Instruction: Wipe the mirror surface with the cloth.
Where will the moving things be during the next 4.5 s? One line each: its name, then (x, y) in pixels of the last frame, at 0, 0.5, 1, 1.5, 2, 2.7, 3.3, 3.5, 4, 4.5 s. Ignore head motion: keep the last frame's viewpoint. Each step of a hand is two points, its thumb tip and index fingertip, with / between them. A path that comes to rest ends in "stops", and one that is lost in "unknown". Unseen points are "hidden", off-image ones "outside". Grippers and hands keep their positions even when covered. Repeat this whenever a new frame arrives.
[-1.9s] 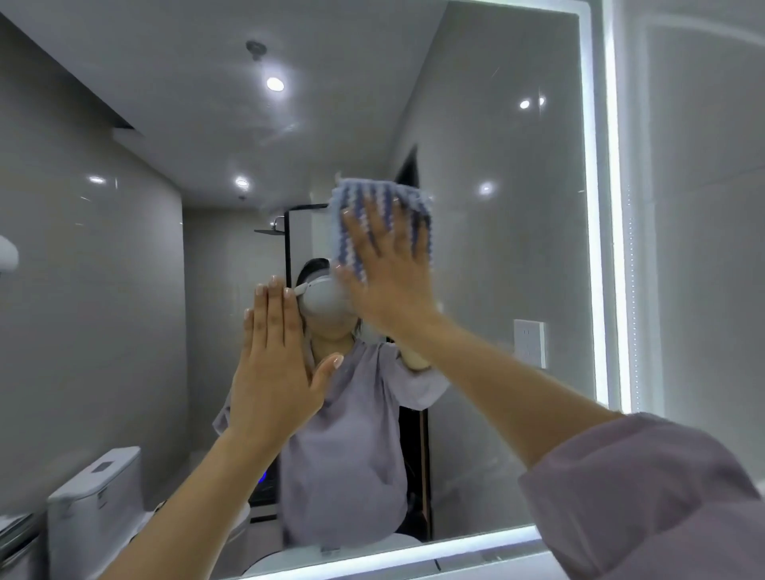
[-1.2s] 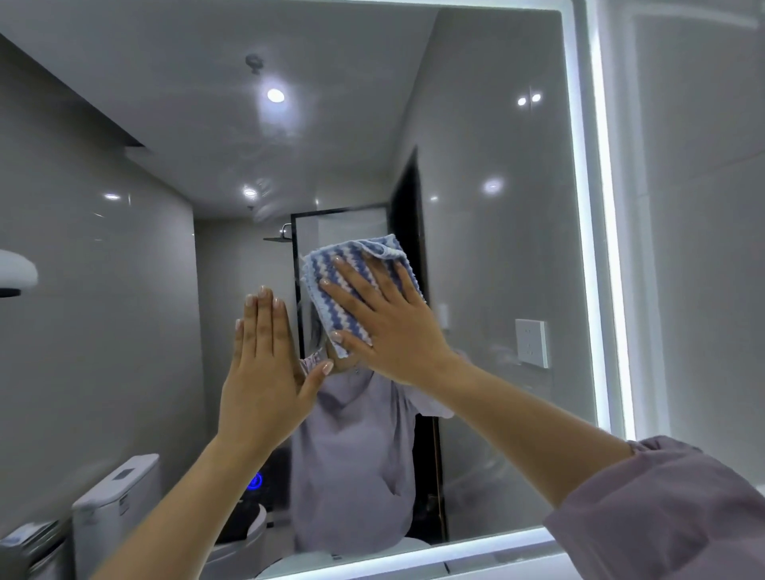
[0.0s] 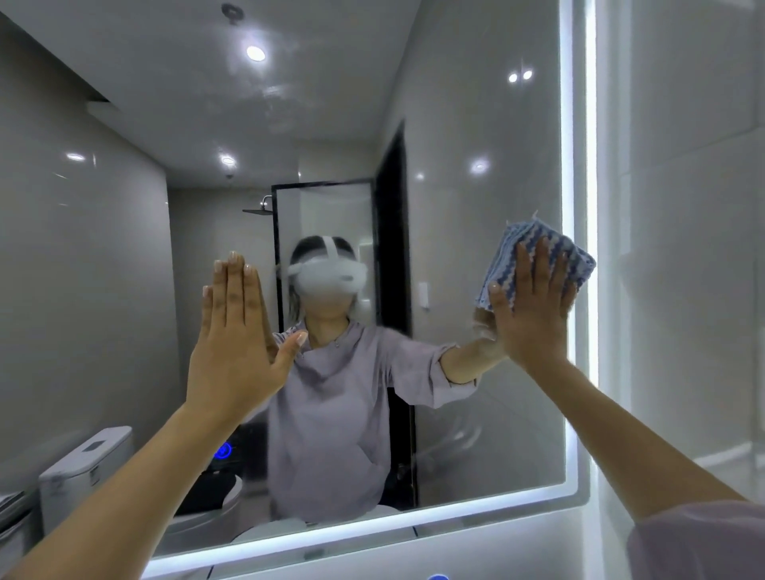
blue and white striped cloth: (537, 268) (413, 289) (386, 305) (503, 302) (554, 294) (457, 317) (407, 334) (401, 339) (400, 356) (528, 338)
right hand: (497, 280)/(528, 244) (371, 316)/(395, 259) (358, 336)/(359, 281) (471, 326)/(483, 278) (517, 305)/(542, 272) (411, 340)/(447, 292) (363, 361)/(382, 308) (357, 365)/(374, 310) (369, 386)/(370, 336) (494, 362)/(514, 316)

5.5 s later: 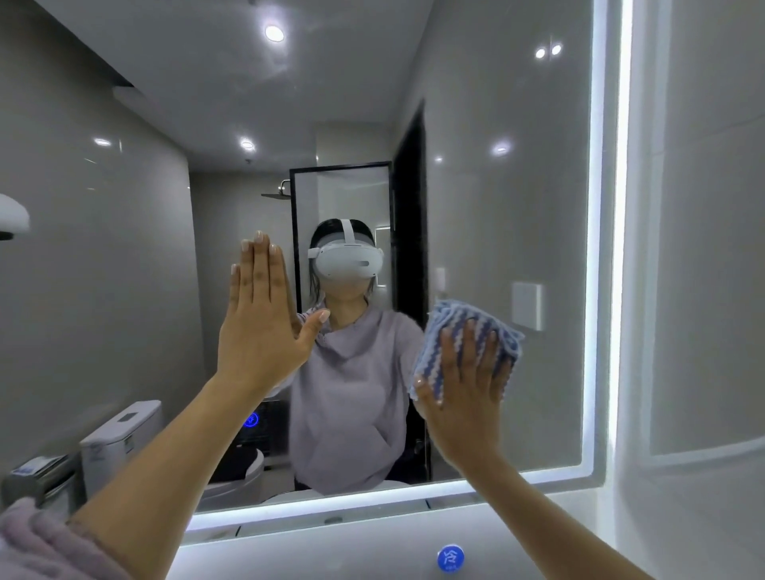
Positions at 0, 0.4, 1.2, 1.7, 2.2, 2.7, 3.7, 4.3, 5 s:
blue and white striped cloth: (467, 350) (366, 398) (430, 409) (528, 394) (578, 393) (473, 412) (498, 442) (580, 436) (573, 309)
right hand: (419, 375)/(455, 329) (325, 428)/(341, 372) (400, 444)/(406, 389) (491, 426)/(509, 373) (537, 409)/(565, 371) (432, 436)/(462, 391) (474, 469)/(475, 423) (551, 453)/(567, 427) (539, 316)/(561, 294)

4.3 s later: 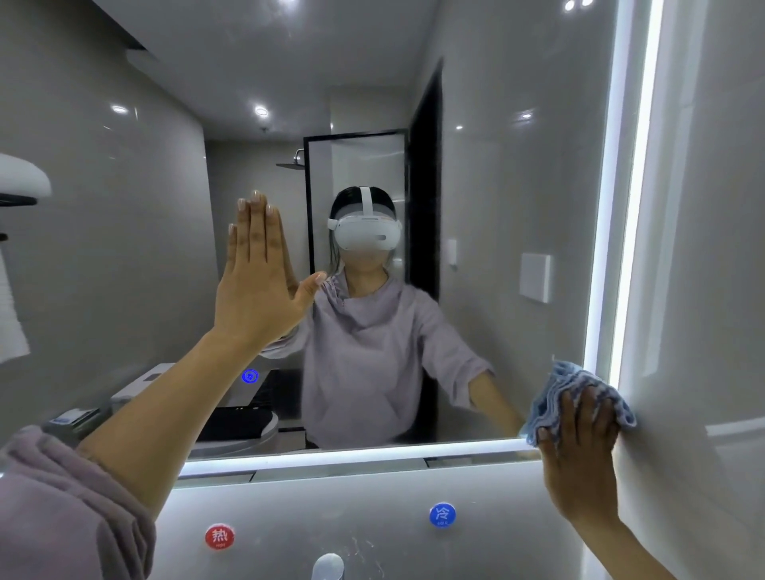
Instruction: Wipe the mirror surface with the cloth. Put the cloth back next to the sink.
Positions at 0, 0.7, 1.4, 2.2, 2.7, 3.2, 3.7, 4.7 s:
blue and white striped cloth: (577, 407) (577, 278) (516, 194) (363, 147) (554, 140) (590, 177) (574, 249) outside
left hand: (324, 270)/(267, 203) (323, 268)/(265, 202) (322, 268)/(266, 203) (321, 269)/(266, 203) (320, 268)/(265, 203) (321, 268)/(266, 202) (322, 271)/(267, 204) outside/(344, 533)
right hand: (546, 421)/(566, 398) (540, 283)/(567, 263) (469, 200)/(509, 158) (342, 188)/(334, 133) (514, 167)/(536, 114) (526, 211)/(580, 153) (526, 260)/(570, 224) (451, 552)/(384, 566)

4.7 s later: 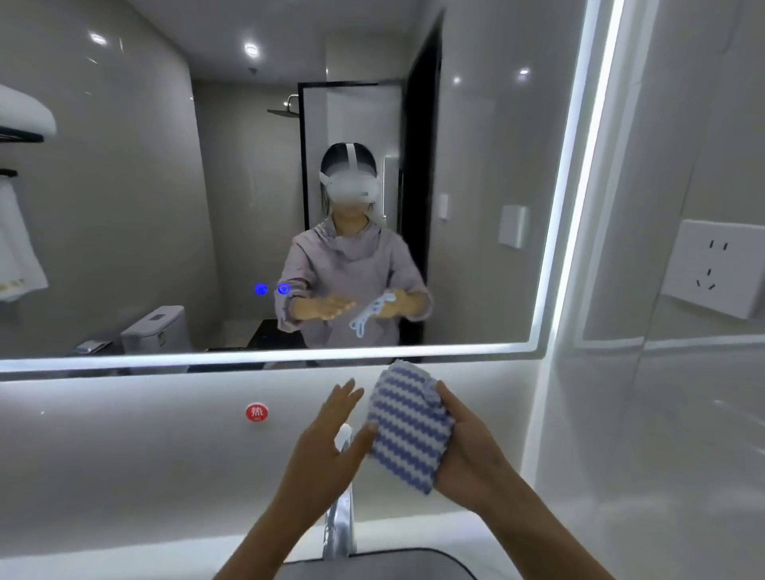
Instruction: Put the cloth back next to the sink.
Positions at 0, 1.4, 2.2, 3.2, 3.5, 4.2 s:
blue and white striped cloth: (410, 426) outside outside (518, 536) (515, 570) (511, 579)
left hand: (376, 424)/(364, 377) outside (494, 577)/outside (496, 529)/(500, 532) (492, 561)/(494, 570) (480, 571)/(469, 560)
right hand: (432, 387)/(389, 399) outside (544, 561)/(536, 562) (533, 524)/(534, 534) (529, 562)/(529, 568) outside/(534, 551)

